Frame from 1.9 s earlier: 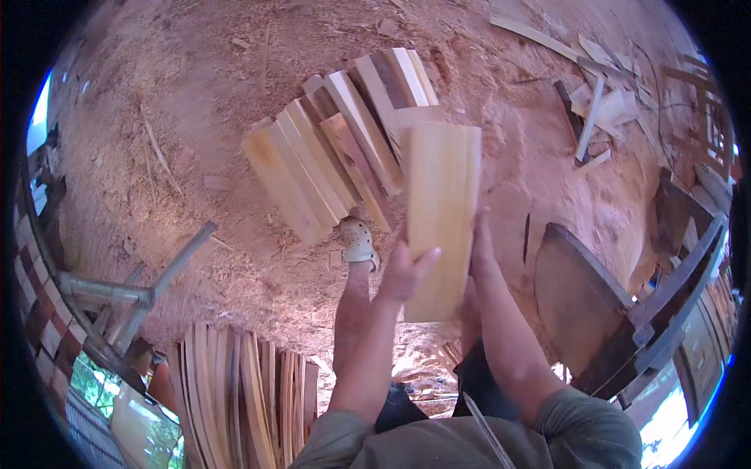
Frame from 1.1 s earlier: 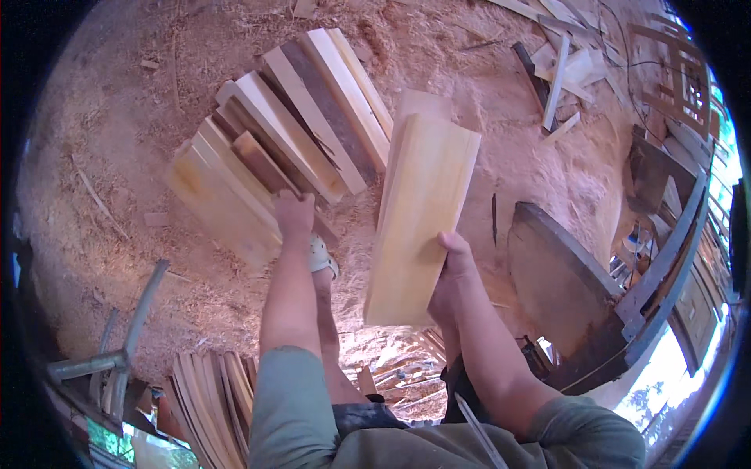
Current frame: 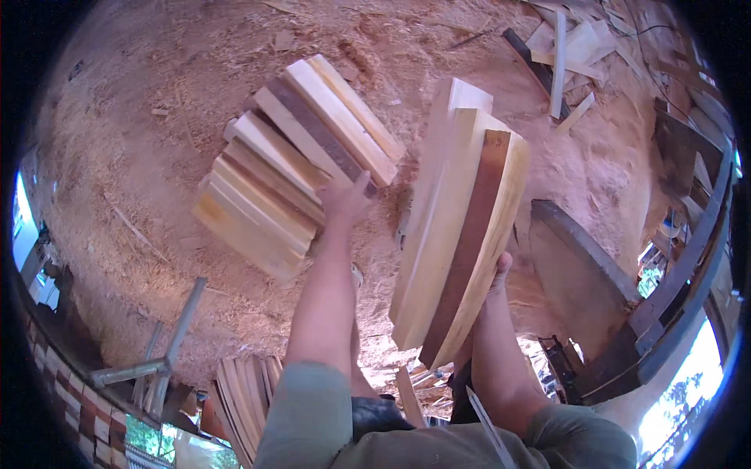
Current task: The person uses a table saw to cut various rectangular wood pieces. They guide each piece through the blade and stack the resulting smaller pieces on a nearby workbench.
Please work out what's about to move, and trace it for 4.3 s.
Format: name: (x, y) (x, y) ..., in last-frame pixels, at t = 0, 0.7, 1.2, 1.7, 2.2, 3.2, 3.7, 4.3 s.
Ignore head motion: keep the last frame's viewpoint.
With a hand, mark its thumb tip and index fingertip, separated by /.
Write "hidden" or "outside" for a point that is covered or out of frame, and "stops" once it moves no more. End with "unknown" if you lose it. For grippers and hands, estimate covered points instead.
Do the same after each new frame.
bundle of pale wooden boards: (432, 217) (468, 288) (598, 430) (607, 399) (628, 368) stops
wide yellow board: (444, 229) (477, 308) (591, 441) (609, 401) (630, 370) stops
yellow plank with reddish-brown side: (476, 246) (525, 360) outside (614, 395) (625, 363) (631, 390) (627, 367) (626, 363)
pale plank with dark side: (338, 124) (298, 261) (308, 325) (357, 406) (542, 393) (633, 339) (642, 345) (623, 369)
left hand: (367, 175)/(338, 181) (306, 327)/(301, 302) (322, 387)/(326, 349) (432, 448)/(422, 403) (536, 457)/(533, 421) (611, 388)/(610, 376) (622, 390)/(621, 378) (622, 388)/(620, 374)
right hand: (504, 262)/(475, 238) (547, 347)/(503, 309) outside/(588, 444) (625, 410)/(623, 394) (639, 376)/(634, 378) (599, 430)/(604, 414) (597, 410)/(589, 403) (592, 407)/(592, 394)

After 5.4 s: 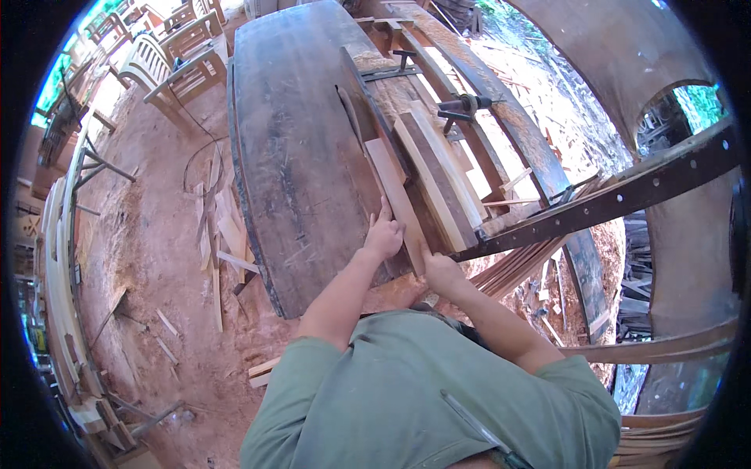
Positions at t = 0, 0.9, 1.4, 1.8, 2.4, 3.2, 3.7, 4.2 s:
pale plank with dark side: (397, 205) (390, 184) (384, 168) (379, 159) (373, 145) (404, 225) (436, 256) (388, 218)
left hand: (404, 226)/(400, 231) (396, 204)/(391, 204) (404, 232)/(396, 229) (402, 222)/(394, 224) (394, 203)/(388, 206) (406, 287)/(407, 260) (419, 259)/(422, 250) (392, 224)/(384, 233)
right hand: (430, 272)/(427, 239) (426, 245)/(421, 216) (415, 231)/(412, 199) (408, 219)/(407, 187) (399, 201)/(399, 168) (434, 293)/(432, 256) (488, 269)/(466, 254) (413, 287)/(429, 252)

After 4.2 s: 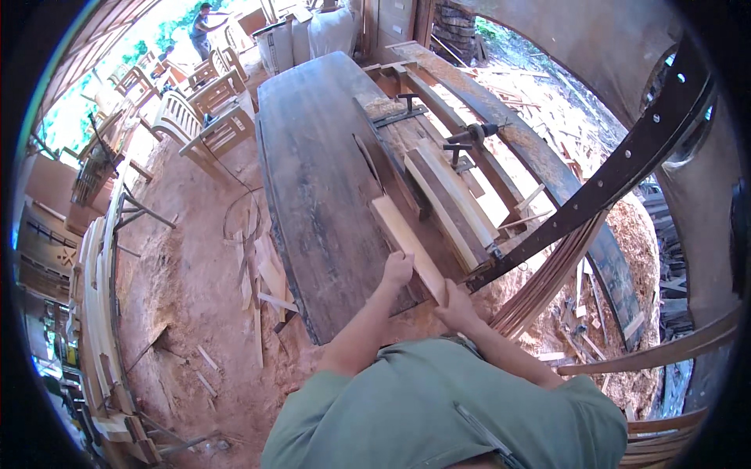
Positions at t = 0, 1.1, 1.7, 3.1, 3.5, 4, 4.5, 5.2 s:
pale plank with dark side: (410, 249) (413, 229) (405, 214) (390, 181) (394, 185) (428, 248) (364, 294) (333, 430)
thin pale wood strip: hidden hidden hidden hidden (380, 184) (401, 261) (280, 283) hidden
left hand: (414, 254)/(408, 263) (423, 259)/(421, 259) (414, 242)/(415, 243) (410, 224)/(410, 226) (415, 232)/(412, 233) (431, 300)/(429, 305) (302, 318)/(300, 318) (345, 427)/(346, 424)
right hand: (437, 310)/(450, 276) (450, 287)/(444, 256) (441, 269)/(435, 238) (416, 226)/(414, 201) (426, 241)/(419, 212) (445, 309)/(462, 279) (396, 350)/(397, 320) (383, 388)/(375, 372)

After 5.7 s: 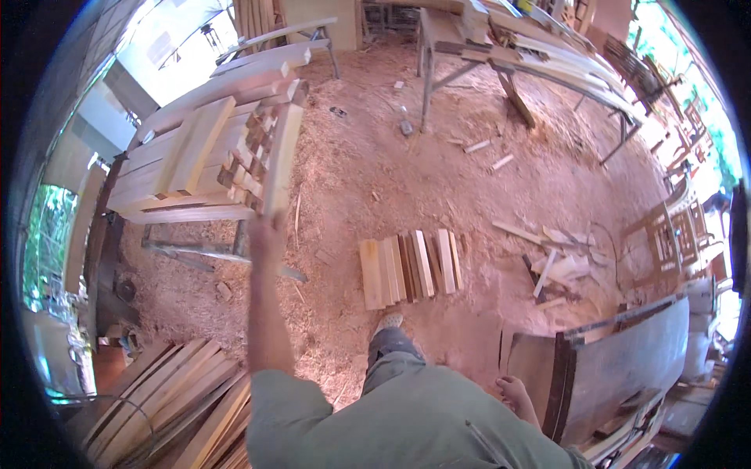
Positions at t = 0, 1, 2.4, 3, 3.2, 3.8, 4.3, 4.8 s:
yellow plank with reddish-brown side: hidden hidden (582, 423) (584, 424) (586, 424) (593, 421) (603, 417) (610, 413)
pale plank with dark side: (282, 164) (229, 145) hidden hidden hidden hidden hidden hidden
left hand: (283, 213)/(271, 215) (266, 146)/(257, 135) (591, 420)/(584, 417) (572, 426)/(567, 424) (577, 426)/(570, 424) (584, 422)/(581, 419) (585, 423)/(590, 417) (581, 422)/(581, 423)
right hand: (497, 382)/(500, 381) (517, 399)/(521, 398) (566, 447)/(565, 442) (550, 447)/(567, 443) (551, 446)/(568, 442) (563, 441)/(577, 438) (571, 435)/(582, 432) (584, 430)/(597, 427)

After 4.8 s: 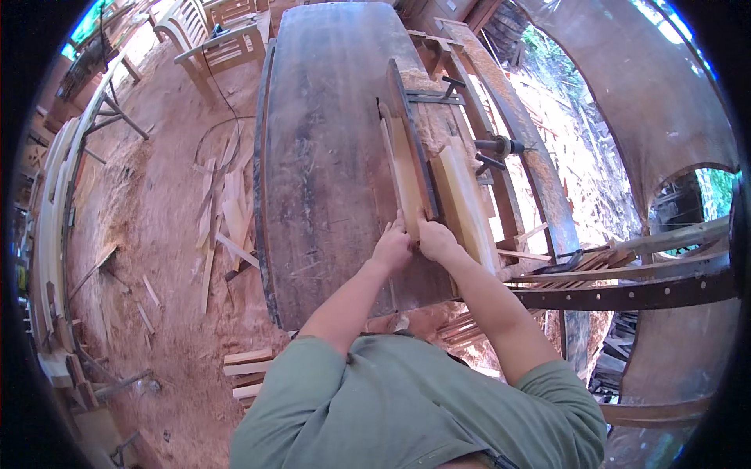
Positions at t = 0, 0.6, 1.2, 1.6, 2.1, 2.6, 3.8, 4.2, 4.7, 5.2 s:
yellow plank with reddish-brown side: (406, 179) (406, 169) (441, 290) (411, 273) (416, 250) (416, 236) (409, 203) (408, 186) (406, 175) (416, 256)
thin dark-faced wood strip: hidden hidden hidden hidden hidden hidden hidden hidden (389, 161) (404, 246)
left hand: (408, 246)/(411, 238) (406, 232)/(405, 215) (423, 302)/(423, 296) (411, 264)/(407, 264) (418, 275)/(414, 260) (418, 262)/(415, 265) (410, 228)/(406, 230) (410, 231)/(409, 233) (406, 223)/(406, 225) (415, 310)/(407, 306)
right hand: (423, 240)/(424, 208) (416, 238)/(424, 209) (450, 348)/(472, 326) (414, 337)/(433, 305) (431, 317)/(432, 279) (432, 305)/(433, 268) (430, 267)/(428, 234) (427, 253)/(424, 227) (422, 231)/(420, 205) (424, 327)/(441, 293)

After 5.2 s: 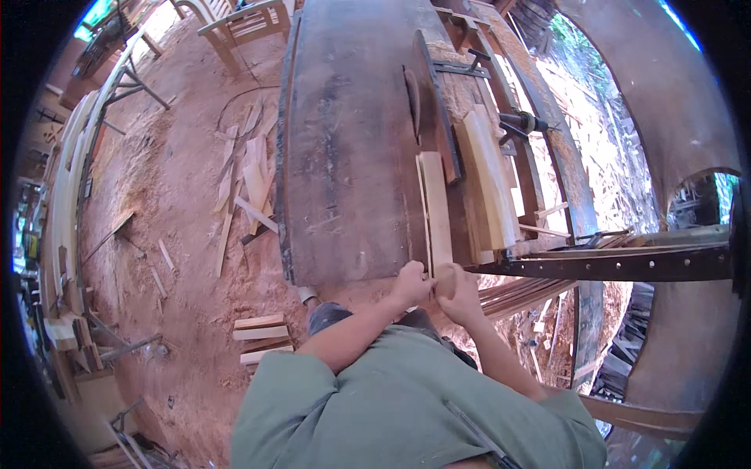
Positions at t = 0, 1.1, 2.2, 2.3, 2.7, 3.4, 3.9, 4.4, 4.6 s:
wide yellow board: (479, 189) (479, 189) (451, 204) (433, 205) (360, 227) (399, 225) (419, 200) (425, 198) (426, 199)
yellow plank with reddish-brown side: (437, 217) (310, 174) (307, 165) stops
thin dark-faced wood strip: (424, 216) (234, 236) stops
left hand: (431, 274)/(424, 270) (332, 219)/(318, 209) (456, 259)/(455, 260) (436, 274)/(436, 270) (371, 295)/(365, 288) (396, 232)/(385, 224) (416, 199)/(405, 189) (416, 198)/(410, 188) (415, 203)/(411, 192)
right hand: (439, 292)/(459, 258) (354, 331)/(346, 316) (480, 279)/(470, 274) (467, 277)/(452, 277) (482, 251)/(472, 245) (425, 298)/(433, 266) (452, 264)/(453, 233) stops

